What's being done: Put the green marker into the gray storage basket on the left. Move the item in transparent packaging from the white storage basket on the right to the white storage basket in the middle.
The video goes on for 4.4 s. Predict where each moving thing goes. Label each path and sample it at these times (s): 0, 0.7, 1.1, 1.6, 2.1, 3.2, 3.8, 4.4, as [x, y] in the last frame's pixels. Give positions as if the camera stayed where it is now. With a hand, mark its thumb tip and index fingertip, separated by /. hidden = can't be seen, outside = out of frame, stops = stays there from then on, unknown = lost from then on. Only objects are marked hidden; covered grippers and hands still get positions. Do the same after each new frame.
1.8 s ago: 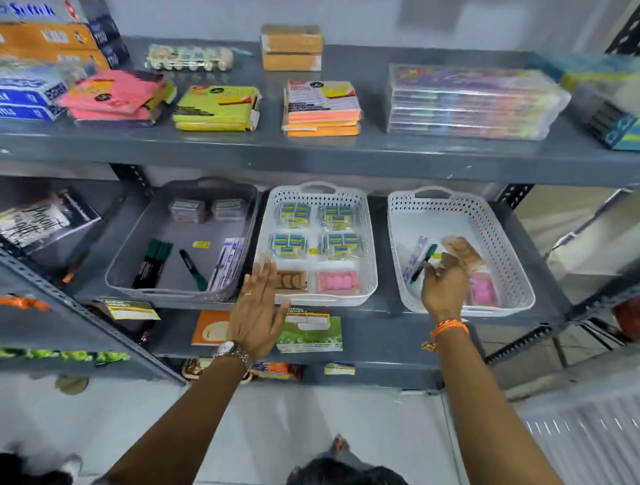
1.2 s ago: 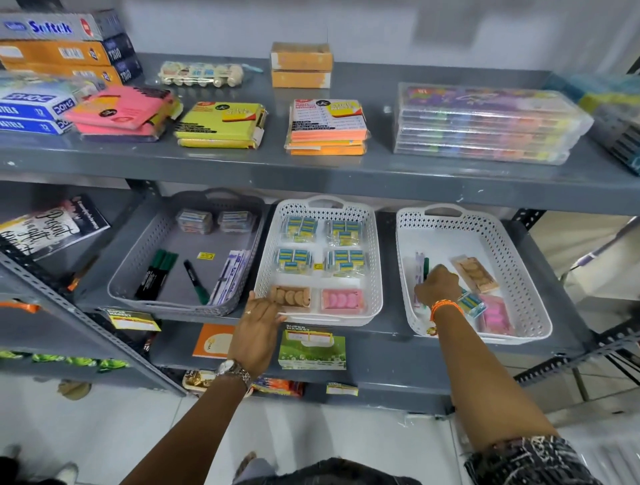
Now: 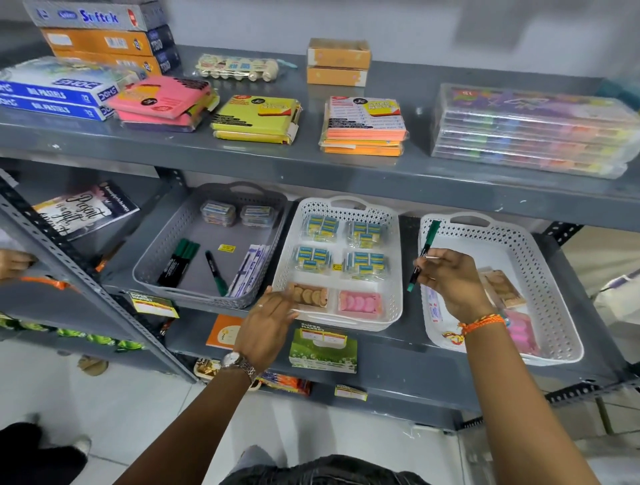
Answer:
green-capped black marker: [422, 256] [239, 241] [195, 260] [191, 268] stops
clear pack of blue-green items: [489, 315] [489, 315] [489, 315] [489, 315] hidden [404, 252] [309, 256] [310, 255]
left hand: [291, 310]/[295, 300] [156, 289]/[159, 289] [155, 289]/[162, 290] [181, 295]/[186, 289] [230, 300]/[234, 296] stops
right hand: [419, 263]/[423, 256] [248, 238]/[249, 217] [199, 248]/[204, 237] [247, 237]/[245, 223] [433, 287]/[453, 269] [393, 276]/[404, 251] [325, 265]/[318, 248] [463, 278]/[479, 264]

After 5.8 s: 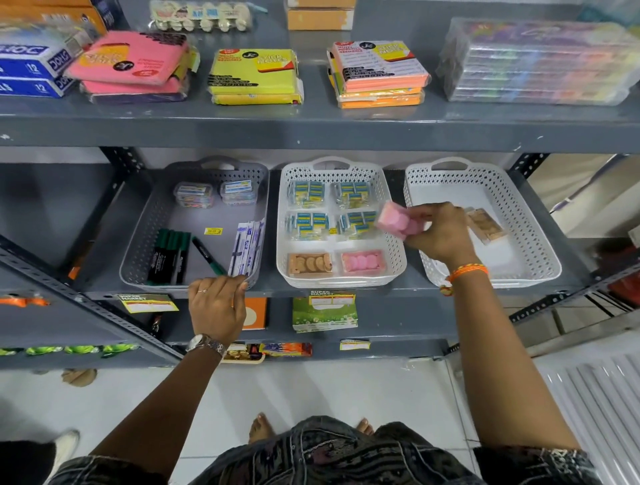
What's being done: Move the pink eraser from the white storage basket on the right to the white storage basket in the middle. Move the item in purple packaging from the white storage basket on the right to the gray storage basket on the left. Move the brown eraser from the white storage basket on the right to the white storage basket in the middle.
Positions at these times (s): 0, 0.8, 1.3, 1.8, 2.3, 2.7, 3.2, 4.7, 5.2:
pink eraser pack: [399, 221] [364, 257] stops
slim purple-and-white packet: hidden hidden hidden [430, 223] [357, 194] [247, 241] stops
brown eraser pack: [485, 225] [485, 225] [485, 225] [485, 225] [485, 225] [485, 225] [485, 225] [418, 201] [302, 259]
left hand: [239, 280]/[239, 278] [238, 280]/[237, 278] [237, 281]/[238, 277] [238, 282]/[239, 278] [206, 284]/[213, 280] [188, 285]/[198, 282] [224, 294]/[223, 277] [248, 279]/[247, 261] [248, 277]/[247, 261]
right hand: [405, 237]/[406, 216] [429, 217]/[421, 215] [432, 245]/[442, 240] [433, 231]/[437, 229] [350, 216]/[353, 208] [246, 246]/[250, 237] [275, 236]/[264, 236] [414, 215]/[426, 202] [315, 271]/[305, 250]

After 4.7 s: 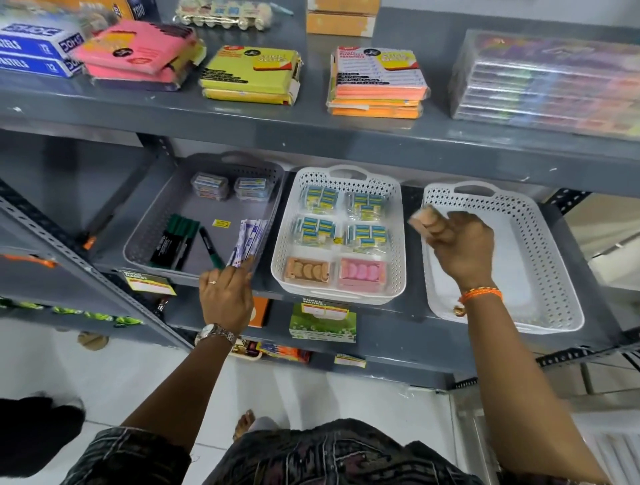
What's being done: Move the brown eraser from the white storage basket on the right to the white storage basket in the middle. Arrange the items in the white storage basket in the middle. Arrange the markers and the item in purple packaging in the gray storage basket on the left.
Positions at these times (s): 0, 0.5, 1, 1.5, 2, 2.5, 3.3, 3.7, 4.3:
brown eraser pack: [428, 222] [298, 264] [301, 265] [313, 267] [315, 267] [313, 267] [308, 261] stops
left hand: [241, 275]/[244, 257] [241, 273]/[244, 257] [291, 263]/[293, 234] [312, 285]/[311, 263] [305, 284]/[307, 266] [306, 281]/[317, 254] [308, 249]/[317, 222] [304, 236]/[319, 198] [148, 244]/[152, 213]
right hand: [421, 237]/[436, 225] [309, 278]/[304, 255] [350, 282]/[346, 239] [370, 289]/[358, 268] [362, 291]/[354, 269] [367, 284]/[360, 248] [367, 257]/[367, 232] [368, 260]/[369, 228] [211, 252]/[226, 244]

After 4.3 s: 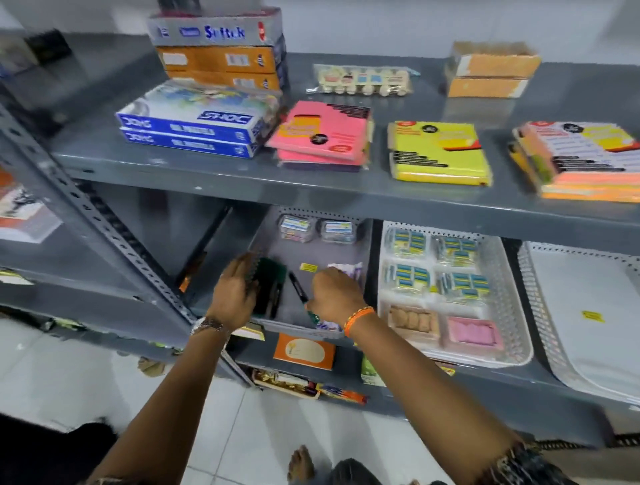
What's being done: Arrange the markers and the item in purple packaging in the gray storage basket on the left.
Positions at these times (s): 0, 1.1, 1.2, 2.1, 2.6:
green-capped black marker: [303, 297] [279, 289] stops
left hand: [246, 292]/[249, 260] [263, 281]/[269, 253] [283, 283]/[284, 251] [295, 297]/[295, 259] [332, 311]/[323, 304]
right hand: [311, 303]/[322, 294] [299, 277]/[304, 265] [313, 267]/[314, 254] [327, 293]/[332, 267] [347, 273]/[344, 260]

